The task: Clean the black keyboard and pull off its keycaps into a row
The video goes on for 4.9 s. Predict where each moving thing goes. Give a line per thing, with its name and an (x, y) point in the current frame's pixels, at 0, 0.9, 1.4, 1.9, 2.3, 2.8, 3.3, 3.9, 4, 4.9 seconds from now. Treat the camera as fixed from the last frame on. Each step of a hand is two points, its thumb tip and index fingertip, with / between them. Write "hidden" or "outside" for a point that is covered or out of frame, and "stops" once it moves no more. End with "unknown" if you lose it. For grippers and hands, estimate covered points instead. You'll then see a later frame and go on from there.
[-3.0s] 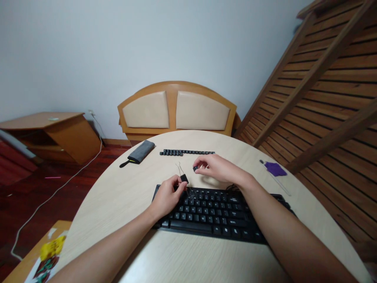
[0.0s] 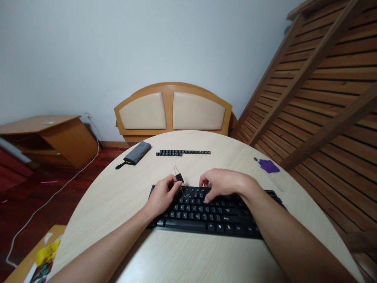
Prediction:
black binder clip: (179, 178) (182, 183) (186, 191) (183, 186) (179, 180) (174, 177) (174, 177) (174, 176) (172, 175) (171, 175)
black keyboard: (216, 210) (208, 211) stops
left hand: (182, 181)/(180, 188) (182, 186)/(179, 194) (187, 194)/(188, 197) (185, 189)/(183, 195) (182, 184)/(180, 191) (177, 180)/(176, 186) (177, 180)/(177, 186) (176, 180)/(176, 186) (175, 179)/(176, 185) (176, 180)/(174, 184)
right hand: (208, 204)/(201, 189) (200, 207)/(193, 191) (195, 203)/(191, 196) (190, 202)/(190, 197) (189, 198)/(188, 195) (186, 193)/(180, 186) (183, 194)/(182, 187) (182, 191)/(180, 190) (181, 190)/(181, 190) (182, 192)/(180, 183)

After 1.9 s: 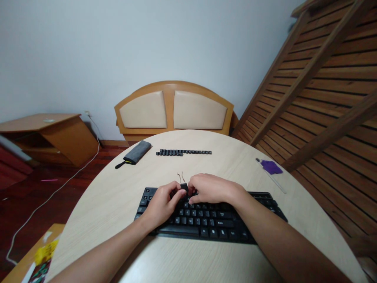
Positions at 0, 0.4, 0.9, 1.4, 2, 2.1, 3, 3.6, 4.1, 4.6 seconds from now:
black binder clip: (184, 187) (179, 181) (174, 178) (174, 177) (174, 176) (173, 176) (171, 175) (170, 176) (173, 178) (174, 179)
black keycap: hidden (184, 193) (182, 189) (182, 189) (181, 189) (181, 189) (181, 187) (181, 183) (187, 147) (186, 151)
left hand: (185, 190)/(183, 197) (182, 185)/(180, 192) (177, 180)/(176, 187) (177, 181)/(177, 187) (176, 180)/(176, 187) (176, 180)/(176, 186) (177, 180)/(174, 185) (176, 179)/(173, 185) (179, 182)/(176, 187) (179, 182)/(177, 187)
right hand: (191, 203)/(190, 198) (190, 199)/(188, 196) (186, 194)/(181, 187) (183, 195)/(182, 187) (182, 193)/(181, 191) (181, 192)/(181, 191) (183, 194)/(180, 184) (181, 187)/(179, 183) (187, 149)/(184, 146) (187, 153)/(184, 150)

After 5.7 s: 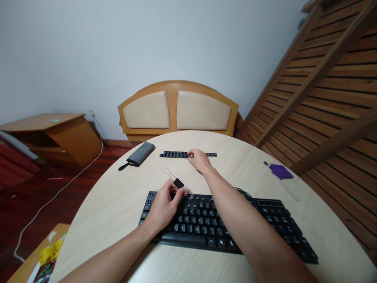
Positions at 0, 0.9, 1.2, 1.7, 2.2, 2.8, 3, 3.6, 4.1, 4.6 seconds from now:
black binder clip: (178, 184) (179, 184) (180, 185) (184, 190) (187, 193) (190, 198) (190, 195) (190, 197) (189, 192) (187, 190)
black keyboard: (221, 222) (221, 222) (221, 222) (221, 222) (212, 225) stops
black keycap: hidden hidden hidden hidden hidden hidden hidden hidden (195, 207) (199, 200)
left hand: (184, 187)/(182, 192) (184, 188)/(183, 193) (185, 189)/(183, 195) (188, 195)/(187, 197) (189, 197)/(189, 201) (190, 201)/(189, 205) (190, 199)/(189, 205) (191, 201)/(189, 205) (191, 198)/(188, 205) (190, 195)/(188, 202)
right hand: (189, 158)/(187, 155) (191, 159)/(189, 152) (196, 175)/(193, 168) (203, 236)/(193, 197) (200, 236)/(193, 202) (199, 220)/(193, 204) (199, 215)/(193, 205) (199, 209)/(196, 203) (196, 212)/(195, 207) (200, 200)/(198, 197)

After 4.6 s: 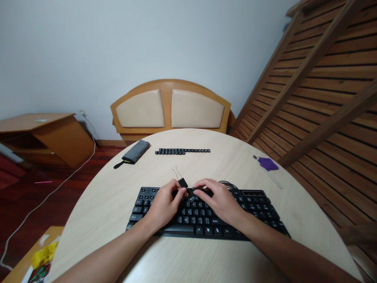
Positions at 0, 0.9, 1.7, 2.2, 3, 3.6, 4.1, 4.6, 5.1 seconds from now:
black binder clip: (183, 183) (183, 185) (183, 184) (183, 184) (182, 184) (183, 185) (184, 187) (189, 193) (186, 189)
black keycap: (194, 191) (188, 150) stops
left hand: (186, 188)/(184, 194) (186, 189)/(183, 195) (185, 189)/(184, 194) (186, 188)/(184, 194) (186, 188)/(184, 194) (184, 190)/(182, 195) (185, 191)/(185, 196) (188, 196)/(189, 200) (187, 193)/(184, 200)
right hand: (195, 191)/(193, 189) (190, 151)/(188, 150) (190, 154)/(187, 151) (190, 153)/(187, 151) (192, 164)/(191, 160) (198, 226)/(190, 190) (194, 225)/(190, 194) (193, 227)/(190, 197) (192, 221)/(191, 200)

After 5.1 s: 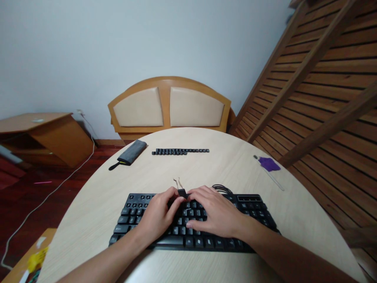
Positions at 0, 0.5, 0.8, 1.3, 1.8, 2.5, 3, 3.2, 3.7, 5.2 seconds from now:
black keycap: hidden hidden hidden (189, 201) (189, 203) (188, 203) (193, 155) (189, 138) (189, 151) (189, 151)
right hand: (188, 227)/(188, 203) (189, 226)/(188, 201) (189, 223)/(188, 201) (190, 206)/(188, 201) (190, 208)/(189, 201) (190, 207)/(189, 204) (192, 157)/(189, 154) (189, 140)/(186, 138) (192, 152)/(190, 150) (190, 151)/(188, 148)

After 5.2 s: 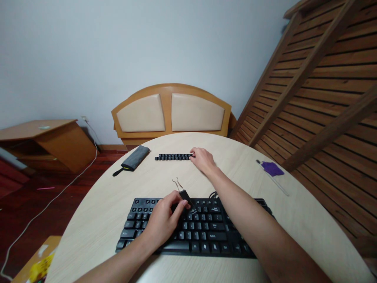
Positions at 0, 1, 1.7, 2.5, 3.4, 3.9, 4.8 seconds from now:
black binder clip: (184, 196) (190, 192) (193, 185) (193, 186) (183, 173) (184, 175) (179, 173)
black keyboard: (200, 226) (199, 226) (199, 212) stops
left hand: (187, 200)/(188, 208) (192, 197)/(191, 204) (193, 189)/(191, 195) (192, 191)/(190, 195) (186, 179)/(185, 184) (186, 180)/(185, 186) (184, 177)/(183, 183)
right hand: (192, 156)/(190, 153) (212, 213)/(203, 204) (206, 198)/(200, 197) (200, 198)/(200, 195) (190, 192)/(190, 187) (189, 190)/(189, 188) (189, 189)/(187, 184)

